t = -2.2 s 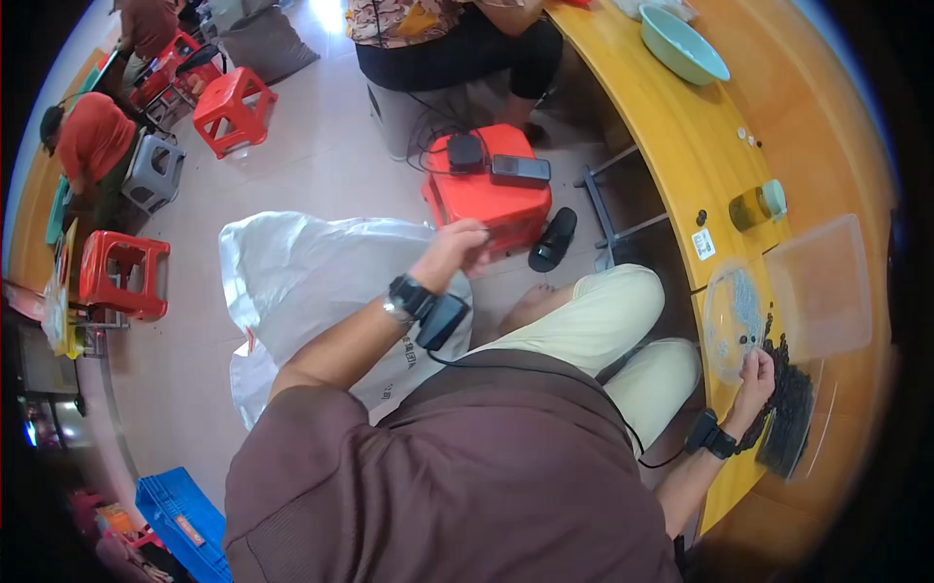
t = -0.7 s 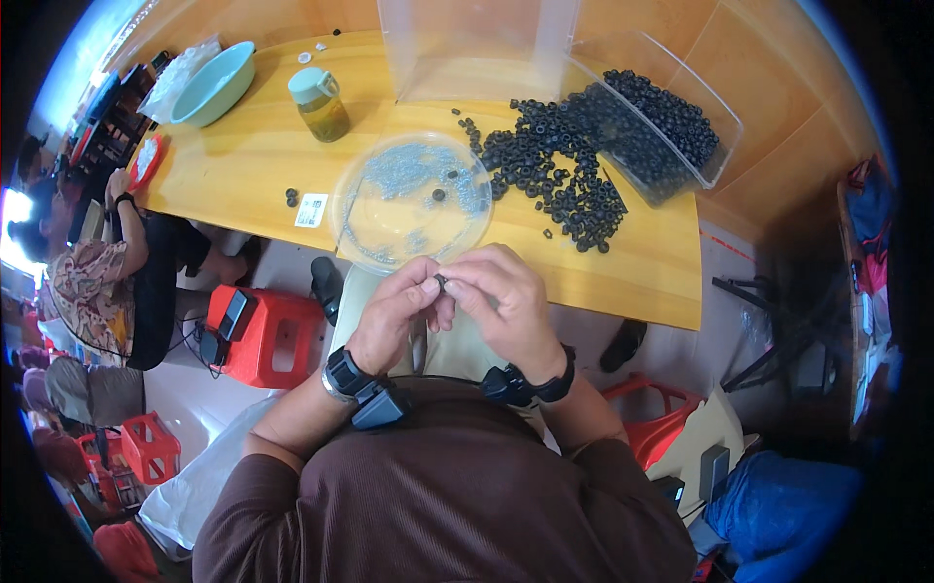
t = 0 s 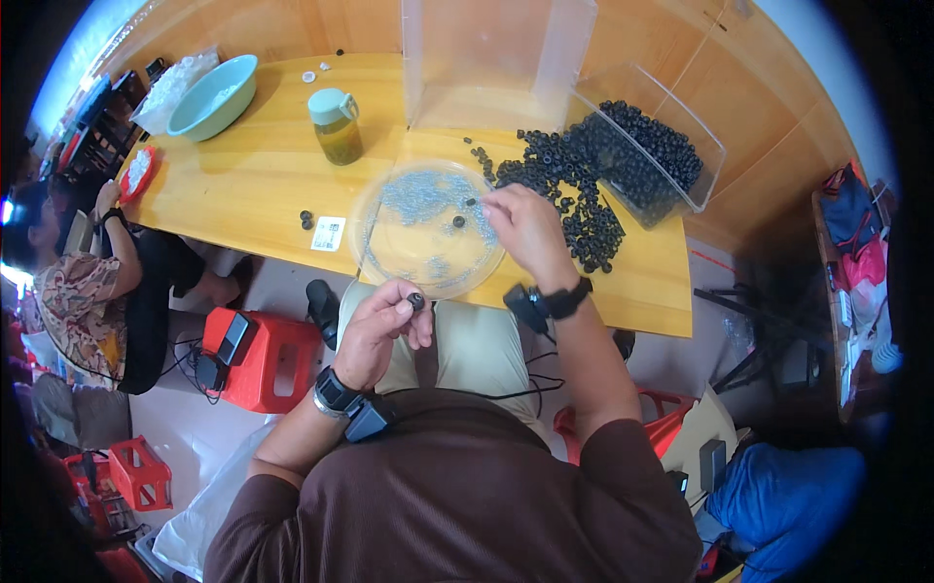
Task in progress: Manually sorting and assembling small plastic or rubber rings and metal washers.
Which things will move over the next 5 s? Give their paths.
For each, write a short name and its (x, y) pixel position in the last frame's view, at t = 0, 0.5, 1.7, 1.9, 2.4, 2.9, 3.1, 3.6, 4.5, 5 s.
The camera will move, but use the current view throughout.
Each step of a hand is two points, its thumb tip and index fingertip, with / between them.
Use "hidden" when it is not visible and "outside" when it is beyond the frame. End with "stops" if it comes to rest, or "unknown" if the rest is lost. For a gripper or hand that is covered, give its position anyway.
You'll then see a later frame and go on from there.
black plastic cap: (416, 302) (373, 323) (405, 342) (396, 346) (388, 336) (394, 335) (394, 336) (396, 336) (407, 334) (421, 340)
small dark ring with washer: (471, 201) (470, 199) (406, 314) (401, 324) (405, 320) (395, 326) hidden hidden hidden hidden
left hand: (407, 301)/(421, 307) (361, 324)/(382, 326) (393, 342)/(412, 343) (383, 347)/(405, 349) (377, 339)/(399, 337) (383, 338)/(403, 334) (384, 339)/(404, 335) (386, 334)/(406, 337) (395, 334)/(417, 351) (408, 342)/(425, 363)
right hand: (490, 210)/(487, 200) (479, 203)/(480, 195) (416, 315)/(410, 312) (417, 327)/(405, 318) (416, 314)/(410, 312) (408, 322)/(406, 319) (405, 326)/(407, 321) (407, 326)/(408, 323) (412, 344)/(410, 321) (421, 349)/(418, 336)

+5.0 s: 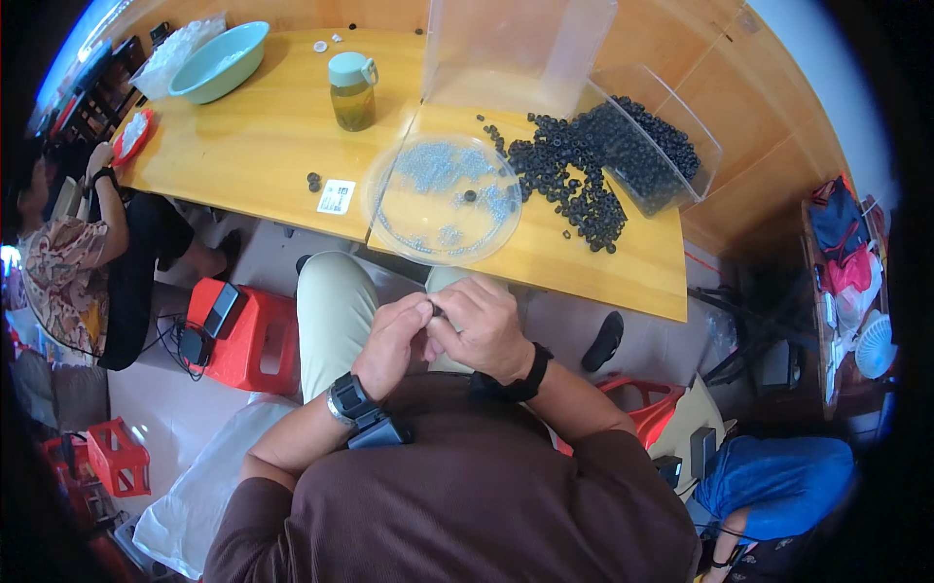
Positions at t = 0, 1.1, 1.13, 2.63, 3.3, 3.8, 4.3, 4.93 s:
black plastic cap: hidden (558, 177) (557, 178) (583, 346) hidden hidden hidden hidden
left hand: (421, 309)/(437, 332) (414, 305)/(432, 317) (414, 305)/(431, 318) (411, 285)/(420, 296) (500, 314)/(489, 337) (527, 318)/(511, 337) stops
right hand: (434, 318)/(433, 302) (567, 184)/(569, 179) (568, 183)/(570, 178) (501, 313)/(497, 311) (516, 376)/(516, 376) (545, 434)/(541, 436) unknown

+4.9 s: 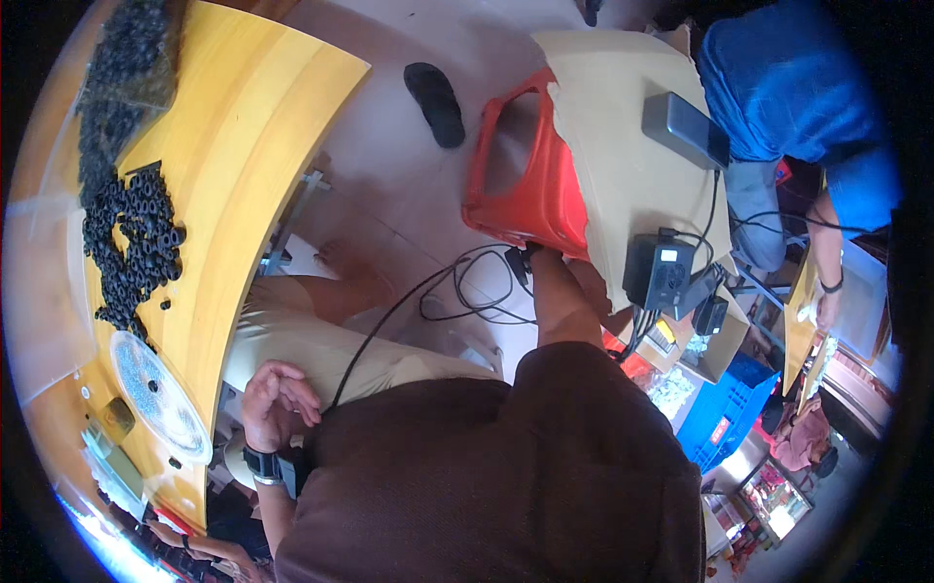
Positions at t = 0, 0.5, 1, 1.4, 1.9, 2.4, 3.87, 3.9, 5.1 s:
red plastic stool: (528, 168) (528, 168) (528, 168) (528, 168) (528, 168) (528, 168) (528, 168) (528, 168) (474, 212)
torn cardboard sheet: (630, 160) (630, 160) (630, 160) (630, 160) (630, 160) (630, 160) (630, 160) (630, 160) (582, 184)
dark gray power bank: (684, 130) (684, 130) (684, 130) (684, 130) (684, 130) (684, 130) (684, 130) (684, 130) (638, 148)
black electronic box with cables: (660, 271) (660, 271) (660, 271) (660, 271) (660, 271) (660, 271) (660, 271) (660, 271) (624, 257)
left hand: (264, 374)/(295, 375) (263, 382)/(297, 384) (265, 380)/(298, 385) (266, 379)/(300, 383) (263, 374)/(296, 370) (263, 373)/(295, 370) (265, 371)/(296, 368) (265, 371)/(296, 368) (178, 512)/(200, 473)

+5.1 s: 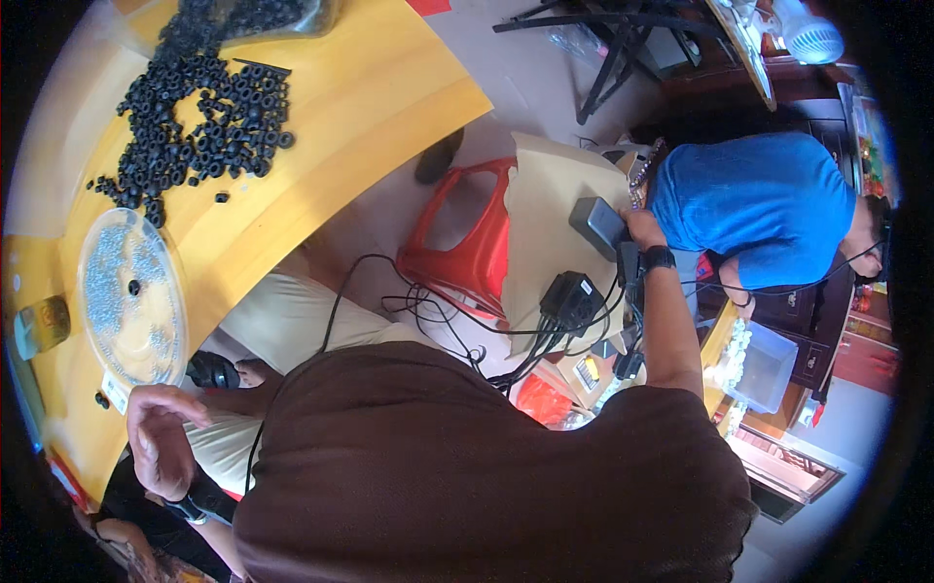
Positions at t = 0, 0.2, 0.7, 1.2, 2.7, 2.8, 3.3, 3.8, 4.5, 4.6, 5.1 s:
black plastic cap: hidden hidden hidden (472, 62) (185, 465) (189, 465) (191, 454) (191, 460) (193, 454) (193, 454) (161, 413)
red plastic stool: (461, 240) (444, 243) (412, 252) (316, 446) stops
torn cardboard sheet: (558, 238) (536, 238) (502, 239) (419, 401) stops
dark gray power bank: (598, 224) (580, 217) (554, 200) (551, 246) stops
black electronic box with cables: (572, 300) (558, 296) (536, 277) (523, 352) stops
left hand: (142, 434)/(176, 394) (127, 467)/(151, 421) (129, 515)/(141, 471) (130, 498)/(144, 473) (182, 467)/(191, 443) (185, 467)/(195, 442) (185, 465)/(196, 447) (183, 469)/(197, 454) unknown
right hand: (621, 213)/(628, 219) (606, 206)/(609, 210) (581, 186)/(588, 193) (497, 75)/(503, 66) (197, 470)/(174, 472) (199, 469)/(177, 469) (170, 222)/(171, 212) (167, 315)/(166, 307) (148, 291)/(143, 283) (151, 287)/(142, 279) (146, 284)/(137, 273)

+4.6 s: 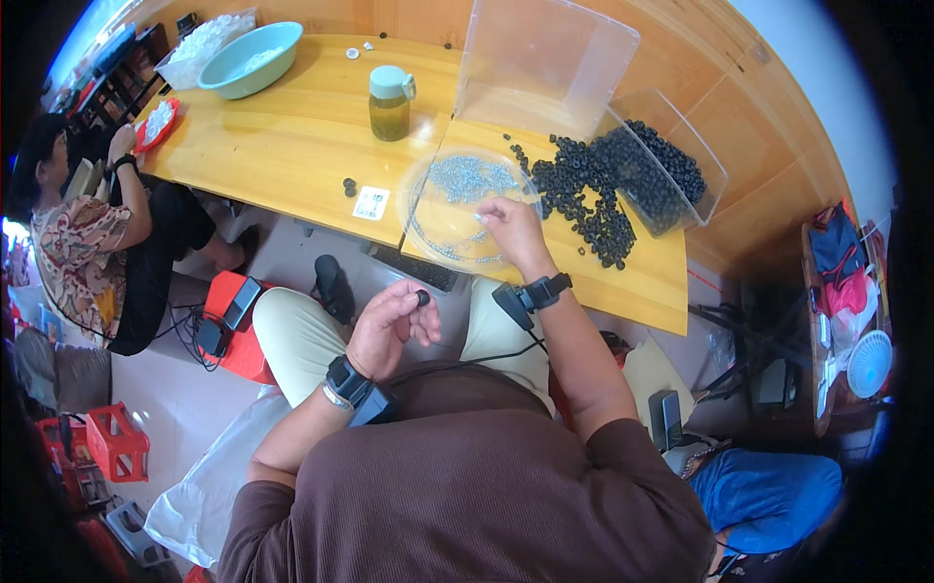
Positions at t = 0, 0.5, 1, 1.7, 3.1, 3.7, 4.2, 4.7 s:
black plastic cap: (423, 299) (435, 259) (482, 230) (466, 245) (443, 272) (463, 289) stops
small metal washer: (477, 216) (487, 216) (483, 221) (476, 232) hidden (541, 242) (472, 278) (470, 278)
left hand: (412, 293)/(425, 301) (426, 259)/(436, 259) (479, 236)/(480, 229) (458, 241)/(469, 250) (437, 267)/(449, 277) (455, 284)/(467, 294) stops
right hand: (483, 220)/(482, 210) (491, 216)/(490, 205) (482, 217)/(477, 203) (487, 239)/(486, 220) (550, 243)/(555, 238) (551, 239)/(545, 240) (482, 278)/(471, 278) (482, 277)/(479, 276)

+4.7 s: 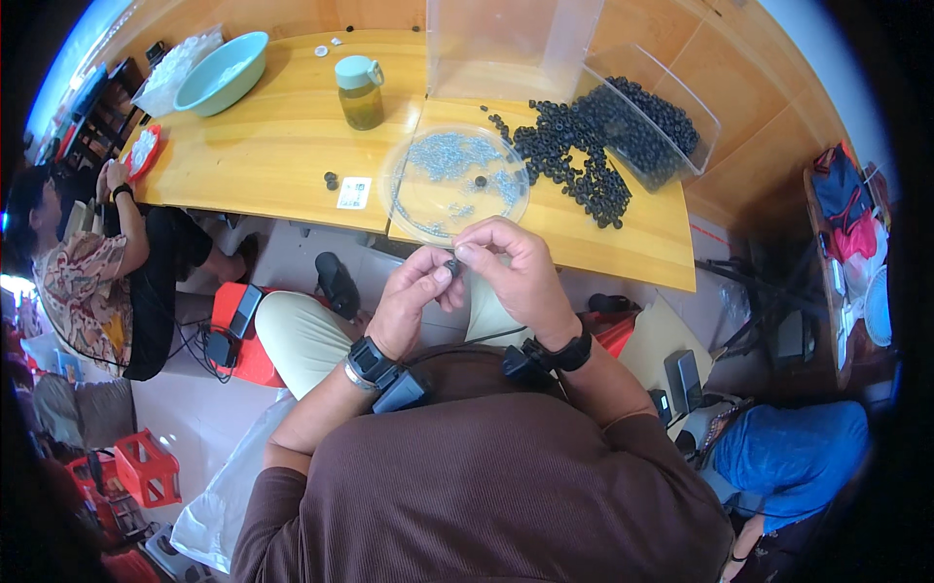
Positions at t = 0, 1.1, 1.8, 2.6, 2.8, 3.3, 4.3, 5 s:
left hand: (442, 267)/(456, 270) (448, 266)/(459, 271) (444, 257)/(456, 265) (446, 260)/(471, 277) (452, 261)/(475, 287) (447, 268)/(472, 277) (452, 269)/(483, 277) (461, 274)/(483, 288)
right hand: (466, 250)/(463, 249) (465, 251)/(468, 251) (459, 273)/(464, 246) (466, 273)/(469, 244) (468, 274)/(472, 248) (459, 284)/(457, 263) (471, 282)/(468, 255) (464, 293)/(462, 275)

